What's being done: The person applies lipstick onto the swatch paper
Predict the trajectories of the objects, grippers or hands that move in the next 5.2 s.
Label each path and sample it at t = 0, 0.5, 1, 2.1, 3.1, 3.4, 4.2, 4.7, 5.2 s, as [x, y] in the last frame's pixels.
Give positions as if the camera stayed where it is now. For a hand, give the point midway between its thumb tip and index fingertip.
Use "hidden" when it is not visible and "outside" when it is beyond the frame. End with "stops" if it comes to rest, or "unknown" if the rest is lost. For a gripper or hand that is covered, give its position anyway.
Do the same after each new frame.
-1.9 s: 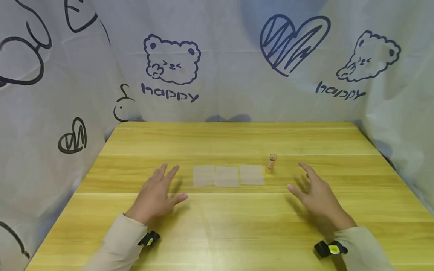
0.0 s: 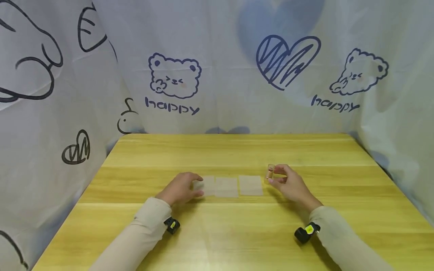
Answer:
red lipstick in metallic tube: [269, 175] [270, 175] [269, 175] [270, 176] [270, 175] [267, 175] [256, 181] [252, 183] [248, 185]
clear lipstick cap: [270, 170] [270, 169] [270, 170] [270, 170] [268, 168] [263, 168] [250, 176] [244, 179] [240, 181]
left hand: [203, 184] [204, 189] [203, 190] [203, 189] [206, 184] [212, 181] [222, 193] [217, 201] [228, 182]
right hand: [267, 171] [263, 173] [263, 174] [265, 175] [263, 173] [261, 174] [250, 180] [247, 183] [243, 185]

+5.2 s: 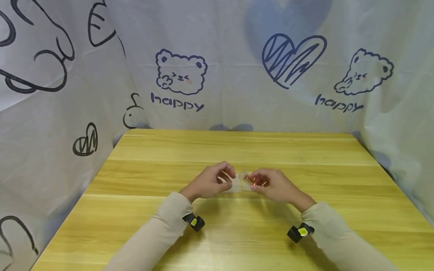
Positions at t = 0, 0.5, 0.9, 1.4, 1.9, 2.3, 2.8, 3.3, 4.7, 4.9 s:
clear lipstick cap: [243, 177] [240, 180] [238, 183] [237, 184] [237, 184] [237, 183] [236, 183] [236, 183] [230, 179] [230, 179]
left hand: [231, 178] [239, 178] [239, 183] [238, 184] [239, 184] [239, 184] [238, 183] [238, 183] [230, 178] [230, 179]

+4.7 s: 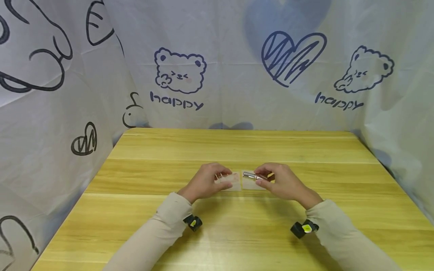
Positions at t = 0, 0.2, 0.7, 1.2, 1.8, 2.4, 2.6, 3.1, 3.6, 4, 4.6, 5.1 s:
clear lipstick cap: [230, 178] [230, 178] [230, 181] [233, 184] [233, 191] [233, 197] [233, 200] stops
left hand: [230, 177] [230, 178] [229, 180] [230, 185] [230, 191] [231, 196] [230, 197] [230, 199] [229, 200] [232, 198] [236, 183] [241, 178]

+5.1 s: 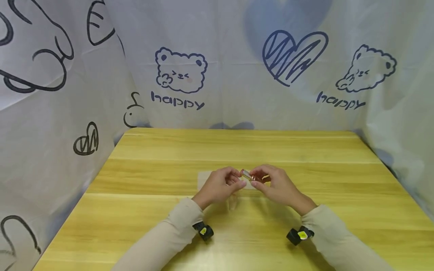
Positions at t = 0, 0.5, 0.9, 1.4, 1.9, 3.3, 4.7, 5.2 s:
red lipstick in metallic tube: [250, 176] [246, 176] [246, 176] [246, 174] [246, 175] [243, 171] [243, 171] [244, 168]
left hand: [242, 178] [241, 174] [240, 171] [238, 167] [238, 165] [239, 164] [240, 164] [233, 168]
right hand: [247, 176] [245, 176] [243, 177] [244, 175] [243, 176] [245, 170] [247, 169] [248, 166]

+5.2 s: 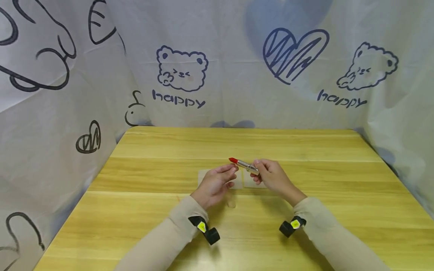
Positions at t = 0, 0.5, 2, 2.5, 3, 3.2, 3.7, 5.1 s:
red lipstick in metallic tube: [245, 166] [243, 162] [234, 163] [228, 166] [223, 167] [221, 168] stops
left hand: [233, 166] [226, 164] [205, 174] [204, 178] stops
right hand: [248, 164] [248, 161] [235, 161] [229, 164] [224, 164] [222, 164] [219, 163] [219, 166]

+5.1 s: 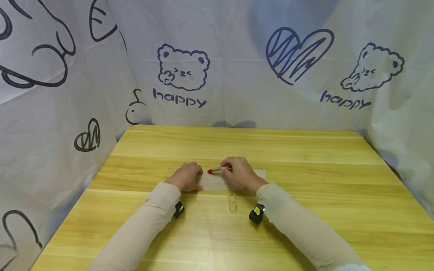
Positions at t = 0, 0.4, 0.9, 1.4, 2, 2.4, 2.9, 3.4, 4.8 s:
red lipstick in metallic tube: [219, 169] [219, 171] [219, 172] [219, 174] [219, 177] stops
right hand: [219, 166] [220, 167] [220, 169] [219, 171] [220, 174] [220, 175] [220, 177] [221, 179] [222, 175]

